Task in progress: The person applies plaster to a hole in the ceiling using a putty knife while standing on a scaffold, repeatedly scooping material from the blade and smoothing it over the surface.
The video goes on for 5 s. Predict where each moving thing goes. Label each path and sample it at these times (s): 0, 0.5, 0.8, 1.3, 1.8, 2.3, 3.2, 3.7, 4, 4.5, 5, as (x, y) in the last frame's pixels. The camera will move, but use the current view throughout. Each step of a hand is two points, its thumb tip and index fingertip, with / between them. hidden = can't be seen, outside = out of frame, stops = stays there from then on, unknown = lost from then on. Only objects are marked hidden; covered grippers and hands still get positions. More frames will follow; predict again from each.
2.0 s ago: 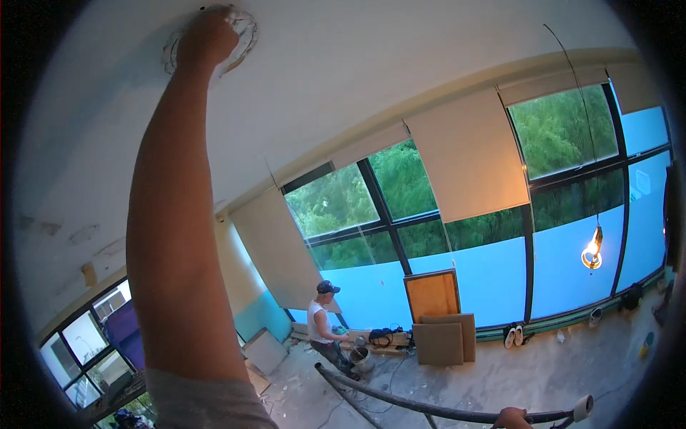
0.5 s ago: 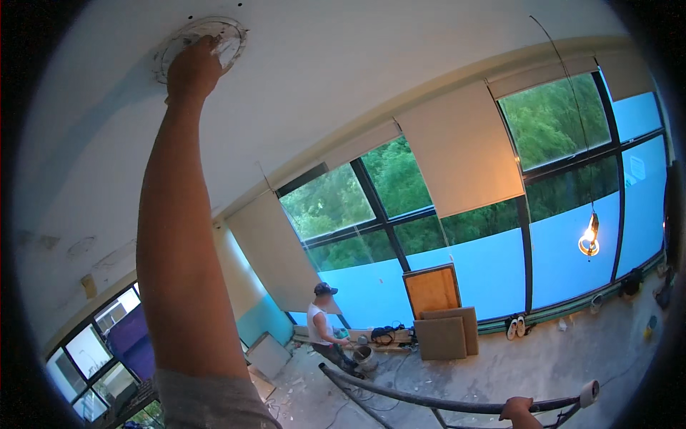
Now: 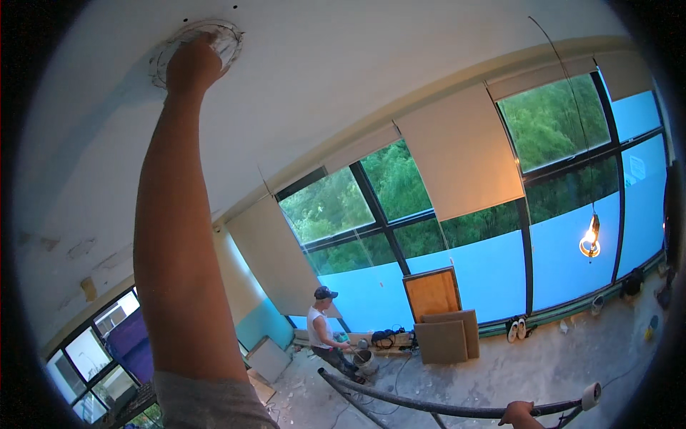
wide putty knife: (218, 47) (284, 113) (249, 96) (216, 58) (235, 75) (215, 72) (215, 52) (217, 58) (219, 62) (215, 63) (215, 67)
left hand: (211, 52)/(216, 41) (294, 98)/(294, 99) (257, 94)/(249, 92) (204, 59)/(204, 45) (241, 62)/(242, 59) (211, 75)/(206, 69) (204, 46)/(210, 33) (209, 49)/(210, 39) (220, 55)/(220, 46) (212, 60)/(216, 51) (211, 65)/(210, 54)

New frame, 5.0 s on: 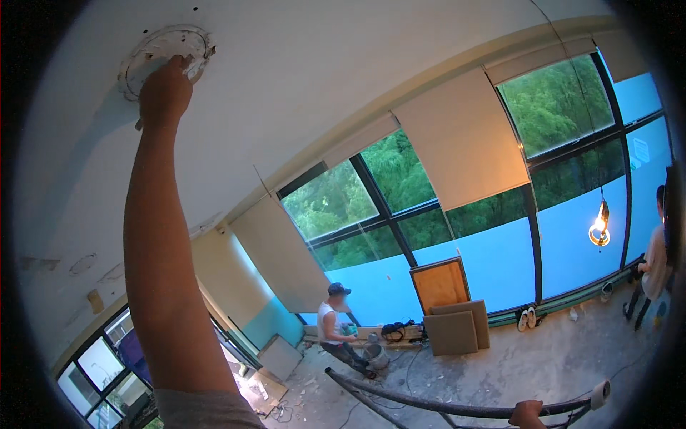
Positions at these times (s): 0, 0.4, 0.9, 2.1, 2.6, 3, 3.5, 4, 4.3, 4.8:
wide putty knife: (184, 73) (187, 68) (190, 56) (182, 69) (181, 76) (191, 87) (233, 151) (173, 78) (179, 75) (187, 72)
left hand: (179, 72)/(178, 61) (181, 66)/(183, 56) (176, 54)/(175, 46) (177, 76)/(169, 74) (173, 75)/(175, 65) (204, 82)/(206, 81) (237, 148)/(233, 148) (166, 80)/(165, 67) (168, 76)/(170, 63) (179, 66)/(178, 59)

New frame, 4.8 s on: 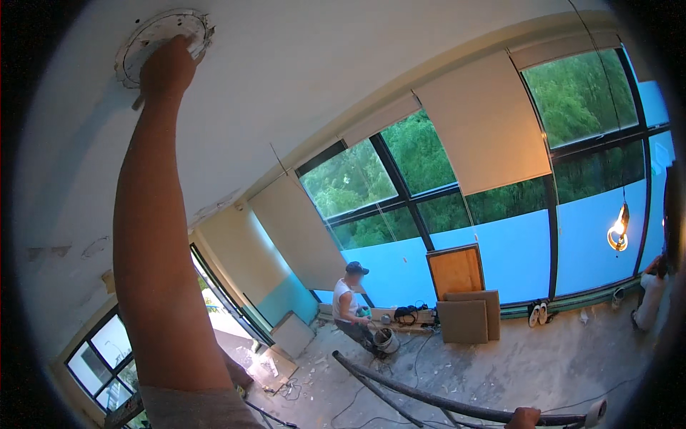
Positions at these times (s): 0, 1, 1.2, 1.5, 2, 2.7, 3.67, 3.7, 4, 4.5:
wide putty knife: (189, 54) (183, 61) (181, 59) (188, 63) (176, 65) (218, 86) (179, 51) (180, 52) (180, 54) (189, 101)
left hand: (179, 49)/(178, 42) (180, 63)/(177, 53) (178, 60)/(174, 49) (186, 61)/(188, 49) (173, 61)/(177, 54) (216, 79)/(217, 79) (174, 52)/(175, 45) (174, 51)/(175, 44) (175, 47)/(174, 46) (199, 93)/(198, 89)

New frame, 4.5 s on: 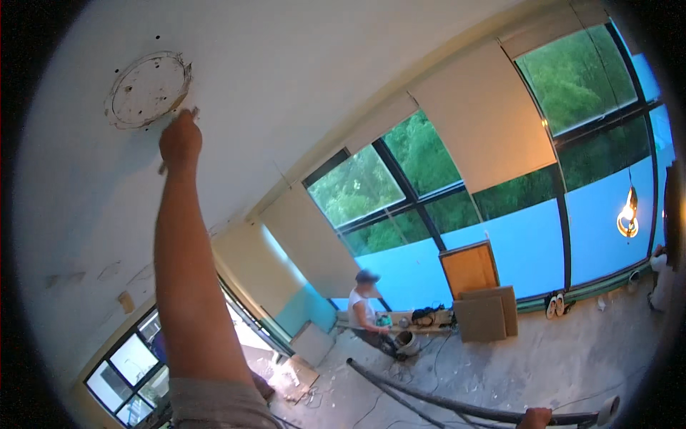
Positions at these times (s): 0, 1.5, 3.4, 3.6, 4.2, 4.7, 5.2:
wide putty knife: (187, 127) outside hidden hidden hidden hidden hidden
left hand: (194, 118)/(194, 114) outside outside outside stops
right hand: (527, 422)/(530, 422) (529, 422)/(540, 412) (468, 317)/(470, 311) (326, 165)/(359, 168) (213, 25)/(225, 23) (224, 28)/(231, 30) (227, 37)/(235, 37)

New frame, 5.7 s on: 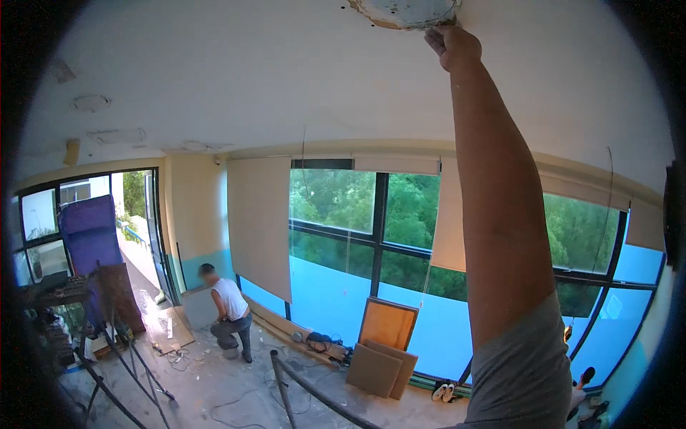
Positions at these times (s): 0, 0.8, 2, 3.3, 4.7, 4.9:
strip of peeling paint: (446, 25) (421, 37) (438, 24) (451, 12) hidden hidden
right hand: (443, 25)/(444, 23) (433, 45)/(429, 45) (427, 23)/(429, 31) (465, 3)/(456, 0) (471, 101)/(476, 100) (449, 123)/(453, 134)

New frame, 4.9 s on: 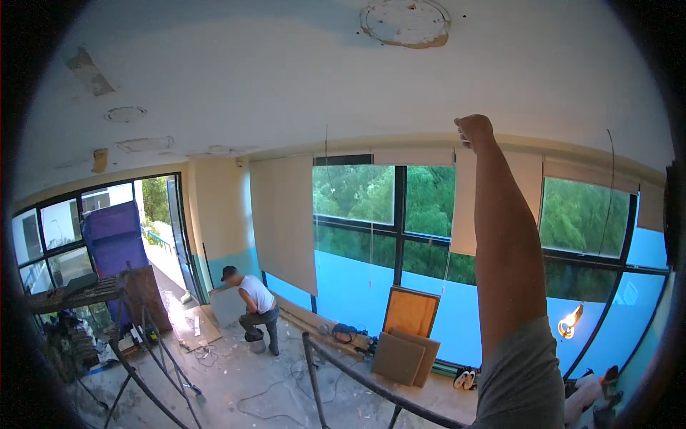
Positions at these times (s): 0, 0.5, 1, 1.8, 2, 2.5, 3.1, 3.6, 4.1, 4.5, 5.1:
wide putty knife: hidden hidden (245, 271) (369, 32) (368, 26) outside (387, 1) (407, 20) (427, 18) (431, 26) (420, 46)
left hand: outside outside (246, 269)/(239, 261) (367, 22)/(344, 14) (370, 13)/(349, 5) outside (382, 1)/outside (412, 16)/outside (420, 6)/outside (425, 9)/(424, 1) (424, 51)/(409, 45)
right hand: (450, 121)/(454, 129) (407, 283)/(420, 287) (428, 428)/(444, 419) outside/(442, 420) outside/(453, 424) stops

